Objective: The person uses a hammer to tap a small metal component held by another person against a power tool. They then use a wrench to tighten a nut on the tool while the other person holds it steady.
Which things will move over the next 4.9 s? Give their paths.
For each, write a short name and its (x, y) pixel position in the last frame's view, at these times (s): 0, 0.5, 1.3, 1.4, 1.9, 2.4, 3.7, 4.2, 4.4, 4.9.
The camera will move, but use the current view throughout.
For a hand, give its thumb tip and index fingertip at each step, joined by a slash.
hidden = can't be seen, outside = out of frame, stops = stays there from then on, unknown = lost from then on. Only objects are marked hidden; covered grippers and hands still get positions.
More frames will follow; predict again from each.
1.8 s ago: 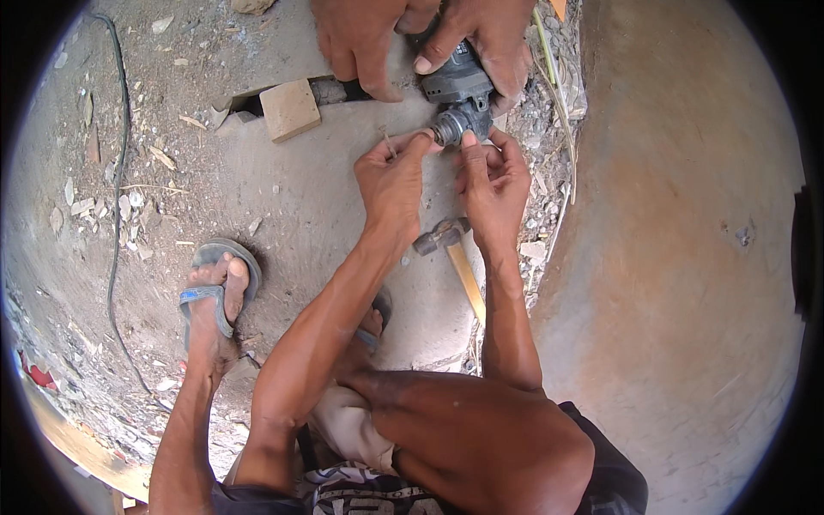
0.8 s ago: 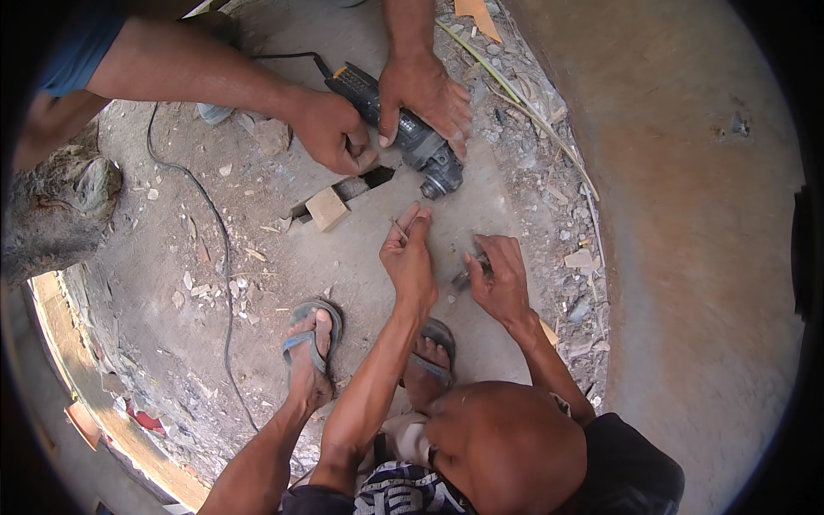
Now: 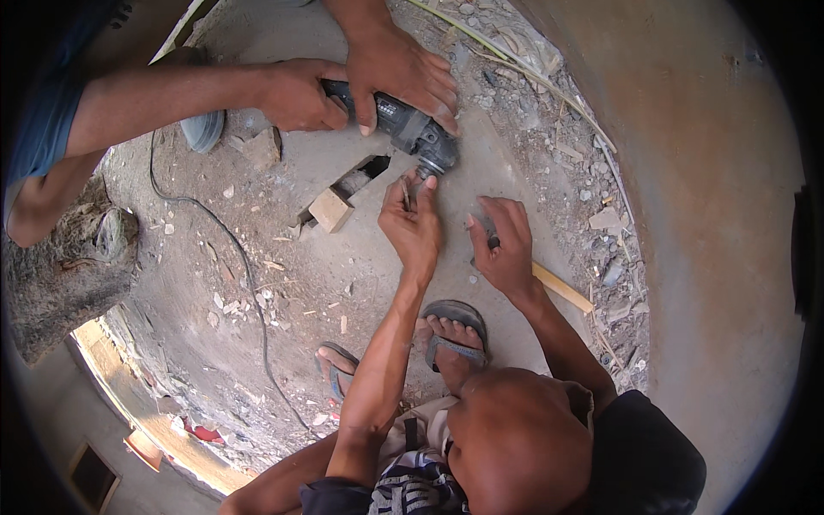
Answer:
thin metal nail: (406, 193) (385, 171) (394, 157) (393, 157) (384, 166) (386, 175) (388, 182) (383, 178) stops
left hand: (428, 179)/(419, 171) (411, 163)/(415, 167) (425, 171)/(419, 172) (425, 171)/(419, 174) (423, 168)/(421, 174) (416, 173)/(419, 174) (418, 174)/(424, 180) (409, 176)/(416, 176) stops
right hand: (474, 221)/(483, 199) (432, 183)/(419, 177) (434, 180)/(423, 175) (432, 180)/(422, 176) (424, 189)/(425, 180) (426, 196)/(427, 186) (432, 194)/(425, 185) stops

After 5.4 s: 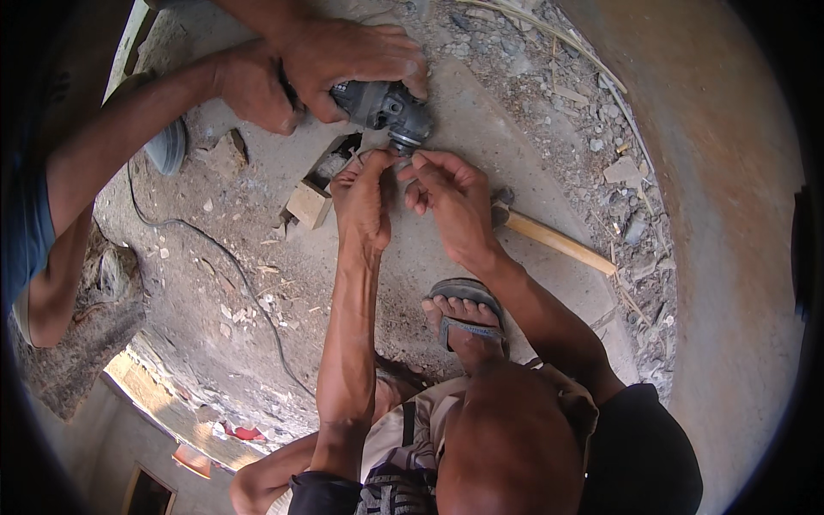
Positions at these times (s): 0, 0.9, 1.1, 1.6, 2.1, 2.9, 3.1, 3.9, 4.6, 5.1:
thin metal nail: (358, 158) (359, 164) (357, 163) (361, 156) (366, 162) (382, 180) (390, 198) (374, 172) hidden hidden
left hand: (387, 154)/(394, 152) (391, 159)/(392, 147) (393, 160)/(393, 146) (386, 155)/(391, 147) (397, 147)/(401, 143) (409, 157)/(406, 150) (401, 183)/(404, 171) (397, 149)/(394, 139) (407, 153)/(400, 137) (434, 188)/(412, 170)
right hand: (418, 160)/(406, 160) (419, 161)/(407, 160) (418, 161)/(407, 160) (406, 173)/(403, 163) (410, 181)/(409, 161) (489, 62)/(486, 48) (463, 107)/(455, 93) (421, 141)/(440, 144) (419, 140)/(432, 118) (437, 124)/(454, 123)

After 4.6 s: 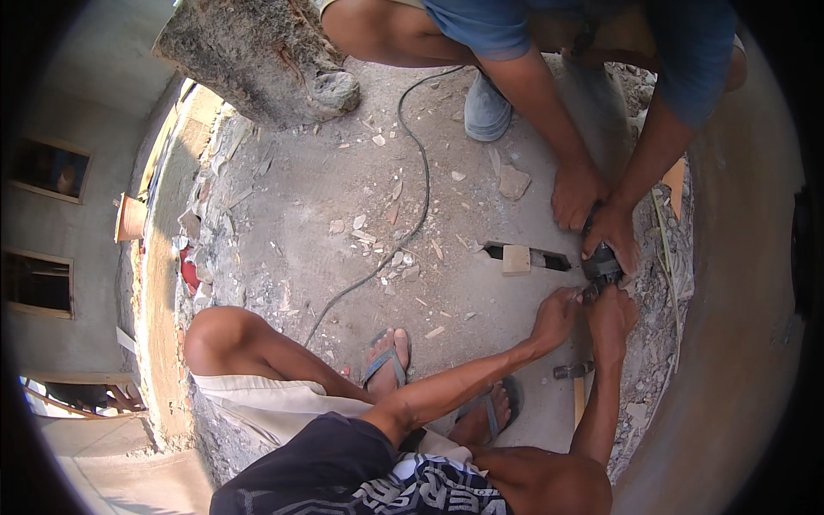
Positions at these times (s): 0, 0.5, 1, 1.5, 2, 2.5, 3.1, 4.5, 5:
left hand: (577, 299)/(579, 289) (559, 328)/(562, 308) (544, 283)/(536, 269) (482, 170)/(486, 161) (469, 169)/(468, 166) (460, 174)/(461, 169) (443, 162)/(447, 159) (586, 287)/(590, 282) (565, 326)/(566, 317)
right hand: (589, 300)/(604, 299) (603, 304)/(608, 312) (599, 303)/(606, 309) (598, 352)/(601, 352) (588, 378)/(588, 380) (577, 376)/(578, 376) (576, 372)/(575, 371) (567, 396)/(582, 386) (576, 391)/(585, 382)

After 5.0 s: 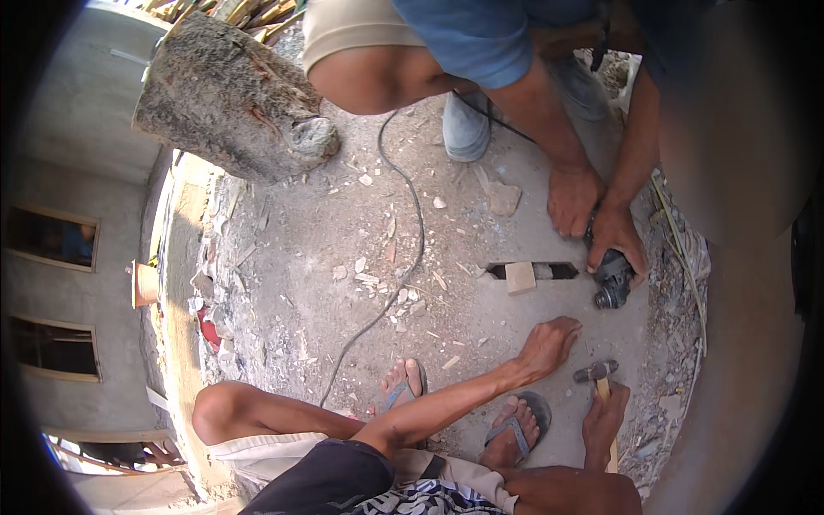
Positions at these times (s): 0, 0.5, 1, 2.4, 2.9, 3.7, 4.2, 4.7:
left hand: (575, 335)/(575, 326) (544, 331)/(543, 315) (469, 261)/(475, 236) (145, 114)/(147, 105) (142, 119)/(143, 118) (150, 104)/(149, 106) (149, 108)/(151, 110) (121, 124)/(123, 123)
right hand: (601, 396)/(608, 385) (602, 374)/(614, 361) (604, 375)/(615, 357) (238, 350)/(254, 368) (142, 108)/(154, 105) (132, 154)/(141, 152) (132, 165)/(141, 163) (122, 121)/(129, 126)

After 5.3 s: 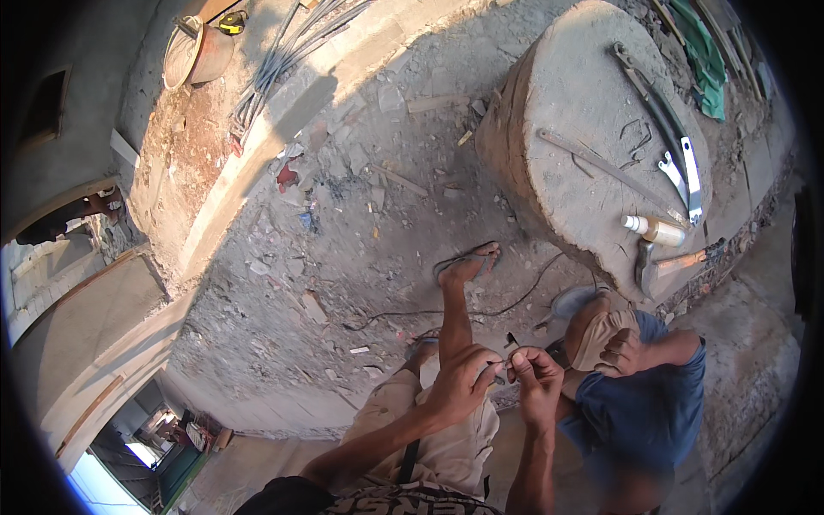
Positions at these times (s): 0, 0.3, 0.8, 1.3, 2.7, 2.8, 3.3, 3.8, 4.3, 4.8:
hacksaw blade: (615, 173) (615, 173) (615, 173) (615, 173) (615, 173) (615, 173) (614, 194) (626, 166) (639, 148) (473, 423)
left hand: (501, 368)/(498, 362) (495, 374)/(494, 367) (443, 206)/(438, 199) (430, 84)/(427, 82) (435, 108)/(437, 109) (428, 117)/(430, 118) (533, 147)/(532, 126) (572, 135)/(559, 127) (569, 99)/(552, 84) (419, 421)/(418, 413)
right hand: (515, 356)/(512, 359) (510, 363)/(508, 364) (617, 222)/(622, 213) (489, 312)/(491, 289) (415, 286)/(422, 276) (417, 296)/(424, 288) (457, 359)/(461, 350) (487, 384)/(487, 373) (457, 414)/(459, 406) (450, 440)/(446, 427)

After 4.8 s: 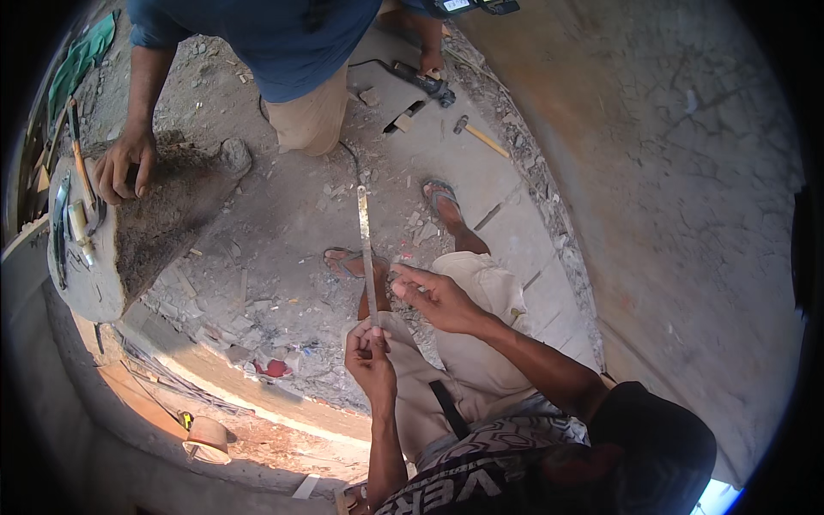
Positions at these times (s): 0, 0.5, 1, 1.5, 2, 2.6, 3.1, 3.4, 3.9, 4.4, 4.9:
hacksaw blade: (367, 257) (532, 147) (504, 128) (458, 107) (451, 104) (445, 106) stops
left hand: (372, 328)/(369, 322) (513, 200)/(505, 200) (453, 146)/(448, 148) (441, 109)/(432, 106) stops
right hand: (404, 285)/(397, 281) (543, 167)/(537, 164) (516, 138)/(512, 134) (480, 119)/(475, 112) (472, 116)/(468, 108) (465, 117)/(461, 111) (462, 118)/(457, 110) (460, 118)/(455, 110) (458, 119)/(452, 110) (458, 121)/(453, 112) (450, 120)/(446, 111)

